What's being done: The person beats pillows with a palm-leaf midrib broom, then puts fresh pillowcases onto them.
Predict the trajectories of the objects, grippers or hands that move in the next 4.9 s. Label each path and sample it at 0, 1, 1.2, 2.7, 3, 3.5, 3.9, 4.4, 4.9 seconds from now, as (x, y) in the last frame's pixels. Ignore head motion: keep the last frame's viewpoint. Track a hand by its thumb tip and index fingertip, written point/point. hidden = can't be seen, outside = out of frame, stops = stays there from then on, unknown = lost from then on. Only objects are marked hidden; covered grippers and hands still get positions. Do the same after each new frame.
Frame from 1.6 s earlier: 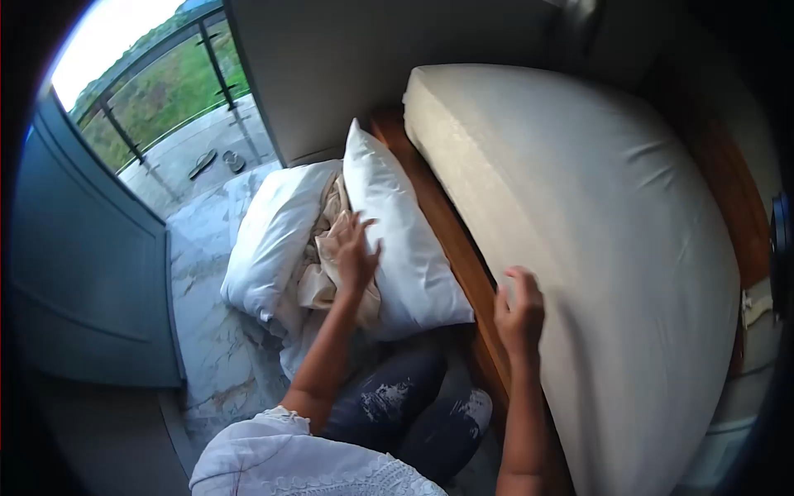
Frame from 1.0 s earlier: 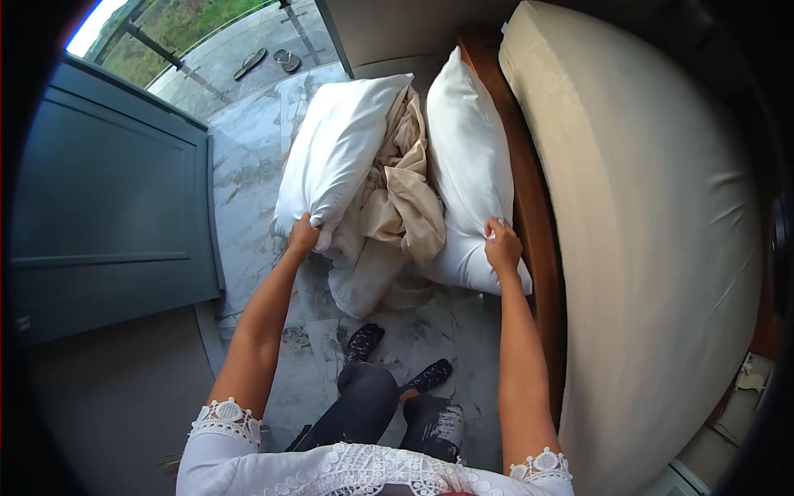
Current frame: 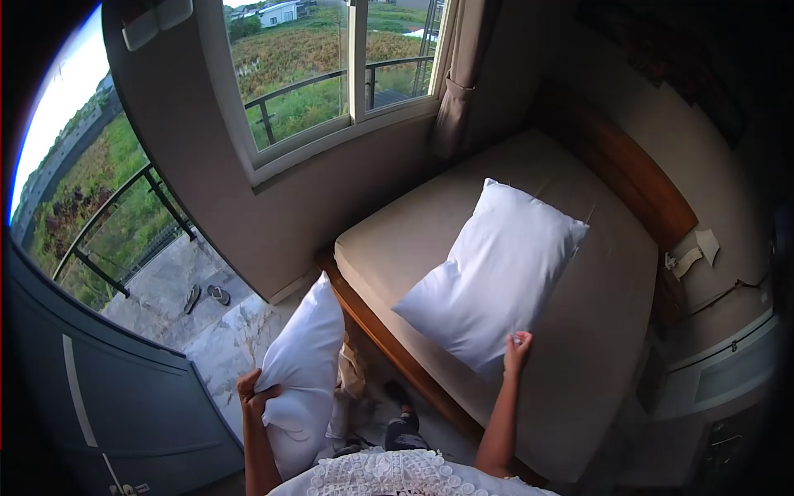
white pillow: (496, 273) (476, 305) stops
white pillow: (301, 372) (427, 227) stops
bundle of beige pillowcases: (351, 370) (351, 370) (334, 359) (494, 241) stops
white towel: (323, 407) (323, 407) (317, 392) (331, 243) (499, 82) (525, 229) stops
left hand: (283, 391)/(274, 381) (327, 420)/(308, 419) (329, 408)/(303, 403) (326, 268)/(330, 253) (531, 43)/(518, 37) (429, 279)/(430, 280) (247, 438)/(243, 440) outside outside
right hand: (508, 334)/(519, 333) (348, 370)/(326, 360) (340, 361)/(323, 359) (402, 343)/(399, 302) (507, 208)/(510, 201) (480, 287)/(491, 269) (356, 304)/(346, 288) outside outside

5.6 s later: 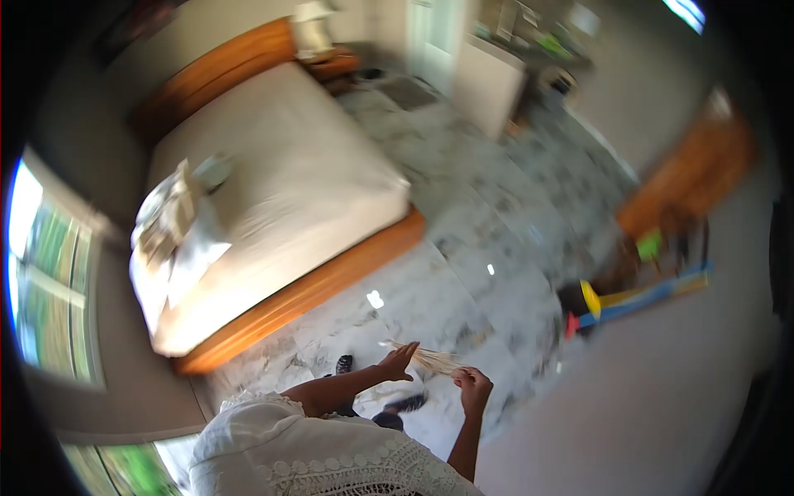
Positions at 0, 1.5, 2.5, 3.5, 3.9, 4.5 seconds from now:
white pillow: (198, 248) (198, 248) (172, 203) (186, 249) (191, 253) (191, 253)
bundle of beige pillowcases: (164, 221) (164, 229) (207, 179) stops
palm-leaf midrib broom: (431, 360) (132, 266) (202, 123) (180, 82) (163, 154) (190, 101)
left hand: (411, 381)/(416, 342) (235, 317)/(236, 320) (178, 179)/(173, 183) (227, 238)/(226, 249) (237, 253)/(237, 259) (234, 254)/(240, 253)
right hand: (462, 373)/(460, 370) (169, 241)/(158, 235) (220, 143)/(221, 143) (176, 94)/(173, 92) (184, 155)/(185, 161) (204, 124)/(199, 132)

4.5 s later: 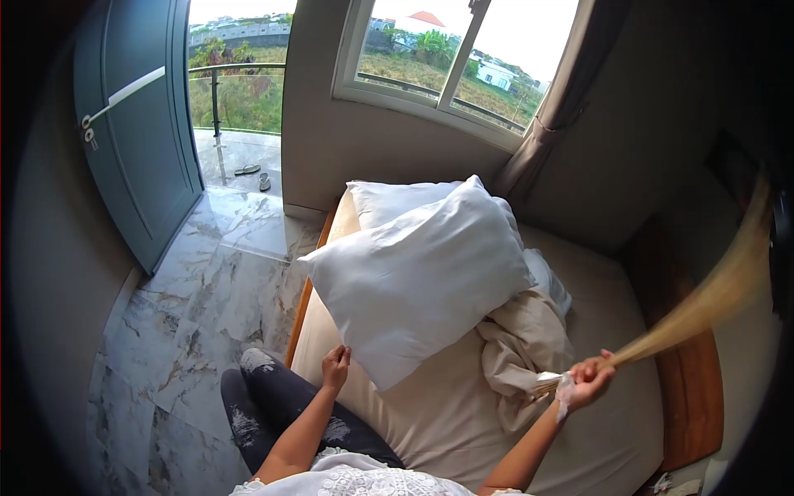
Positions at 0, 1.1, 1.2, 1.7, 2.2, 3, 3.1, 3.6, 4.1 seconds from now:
palm-leaf midrib broom: (676, 325) (655, 368) (596, 416) (612, 381) (643, 398) (467, 293) (579, 279) (512, 281) (455, 293)
left hand: (348, 348)/(347, 358) (347, 349)/(350, 355) (349, 348)/(351, 355) (345, 350)/(348, 357) (345, 352)/(348, 359) (342, 351)/(347, 351) (344, 355)/(350, 355) (331, 347)/(340, 355) (339, 352)/(323, 336)
right hand: (617, 369)/(604, 352) (603, 381)/(596, 361) (546, 383)/(546, 364) (569, 362)/(563, 340) (596, 381)/(590, 360) (478, 355)/(472, 362) (552, 340)/(534, 342) (498, 368)/(483, 377) (463, 367)/(456, 380)

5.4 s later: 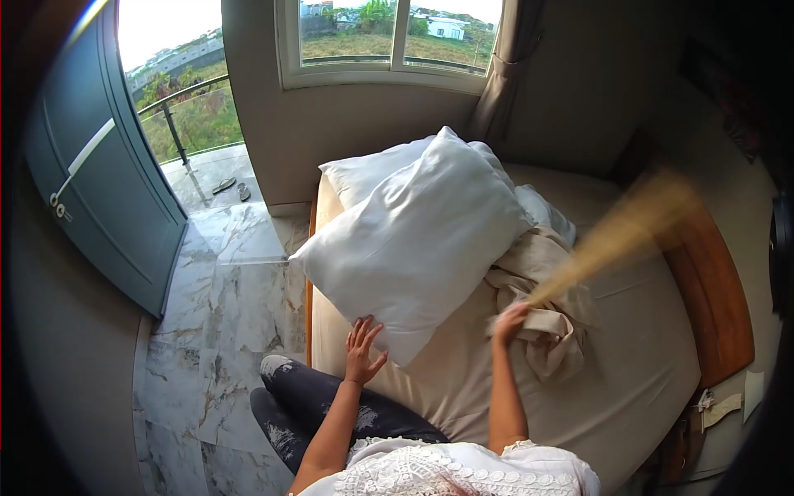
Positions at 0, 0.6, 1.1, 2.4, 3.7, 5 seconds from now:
palm-leaf midrib broom: (583, 260) (450, 241) (447, 256) (489, 219) (628, 302) (378, 241)
left hand: (388, 352)/(382, 326) (381, 351)/(373, 326) (369, 349)/(355, 322) (343, 350)/(328, 326) (366, 350)/(371, 324) (350, 285)/(346, 275)
right hand: (517, 302)/(524, 302) (466, 302)/(468, 309) (456, 326)/(456, 336) (493, 327)/(483, 342) (550, 291)/(539, 289) (407, 313)/(380, 318)

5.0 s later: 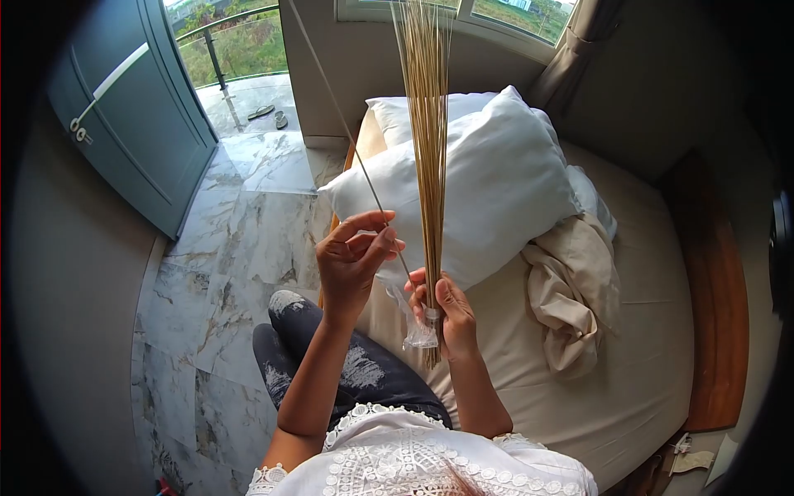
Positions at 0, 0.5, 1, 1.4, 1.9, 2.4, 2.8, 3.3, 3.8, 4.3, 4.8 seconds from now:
palm-leaf midrib broom: (431, 186) (426, 180) (411, 179) (430, 190) (422, 191) (433, 193) (429, 201) (455, 200) (672, 298) (703, 304) (718, 291)
single thin palm midrib stick: (351, 143) (257, 139) (365, 161) (383, 139) (392, 151) hidden hidden hidden hidden hidden hidden
left hand: (390, 232)/(387, 219) (381, 212)/(374, 198) (397, 216)/(392, 205) (417, 233)/(415, 229) (407, 189)/(399, 208) (421, 220)/(411, 235) (419, 241)/(415, 258) (436, 260)/(427, 277) (377, 265)/(368, 262) (389, 287)/(389, 294) (382, 288)/(384, 296)
right hand: (448, 276)/(415, 276) (443, 282)/(414, 276) (433, 285)/(413, 277) (445, 287)/(425, 277) (431, 292)/(420, 279) (436, 298)/(436, 294) (434, 304)/(436, 302) (449, 296)/(449, 296) (615, 305)/(595, 288) (662, 297)/(640, 287) (672, 299)/(653, 294)

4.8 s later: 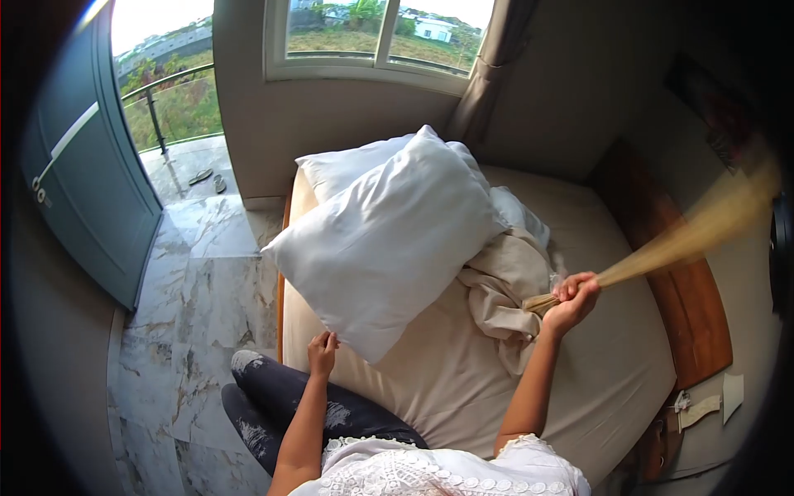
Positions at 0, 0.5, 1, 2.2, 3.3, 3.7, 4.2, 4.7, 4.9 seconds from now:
white pillow: (385, 242) (385, 242) (385, 242) (385, 242) (385, 242) (385, 242) (385, 242) (417, 193) (414, 136)
palm-leaf midrib broom: (645, 258) (622, 238) (612, 207) (541, 293) (394, 263) (593, 322) (609, 318) (581, 263) (555, 264)
left hand: (332, 333)/(335, 341) (333, 335)/(335, 344) (334, 334)/(337, 342) (312, 331)/(304, 324) (348, 353)/(341, 325) (342, 348)/(341, 317) (344, 347)/(350, 317) (382, 202)/(383, 167) (323, 134)/(325, 125)
right hand: (599, 280)/(580, 281) (566, 288)/(549, 279) (567, 255)/(545, 260) (430, 349)/(431, 344) (429, 338)/(432, 342) (520, 301)/(509, 299) (535, 298)/(526, 297) (539, 315)/(525, 324) (518, 319)/(504, 328)

